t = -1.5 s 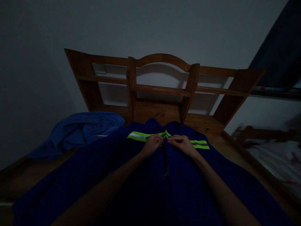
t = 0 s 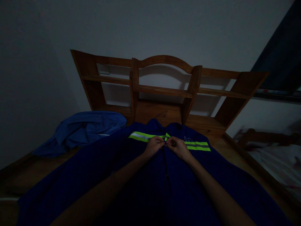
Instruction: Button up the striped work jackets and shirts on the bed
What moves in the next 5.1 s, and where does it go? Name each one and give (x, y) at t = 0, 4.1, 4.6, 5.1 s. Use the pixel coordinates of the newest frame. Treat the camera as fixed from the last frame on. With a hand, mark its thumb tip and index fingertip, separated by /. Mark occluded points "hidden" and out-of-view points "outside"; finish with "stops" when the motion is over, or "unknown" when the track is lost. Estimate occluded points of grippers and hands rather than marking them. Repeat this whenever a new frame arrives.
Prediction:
dark blue work jacket with reflective stripes: (166, 174) (164, 180) (163, 188) (162, 175)
left hand: (164, 143)/(164, 142) (147, 140)/(146, 131) (114, 135)/(116, 134) (106, 102)/(105, 102)

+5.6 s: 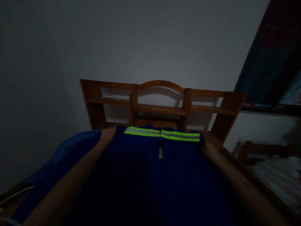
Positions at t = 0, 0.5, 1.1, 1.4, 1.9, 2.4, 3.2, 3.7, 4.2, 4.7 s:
dark blue work jacket with reflective stripes: (160, 172) (159, 183) (162, 182) (161, 184) (162, 186) stops
left hand: (116, 131)/(117, 128) (157, 165)/(153, 158) (162, 170)/(162, 161) (159, 172)/(158, 166) (160, 162)/(156, 162) (163, 166)/(163, 163) (162, 163)/(164, 162) (163, 162)/(162, 161) (162, 163)/(161, 161) (162, 165)/(161, 161)
right hand: (202, 146)/(203, 143) (172, 164)/(167, 160) (168, 171)/(167, 160) (169, 169)/(165, 167) (167, 165)/(163, 162) (168, 163)/(165, 161) (166, 164)/(166, 163) stops

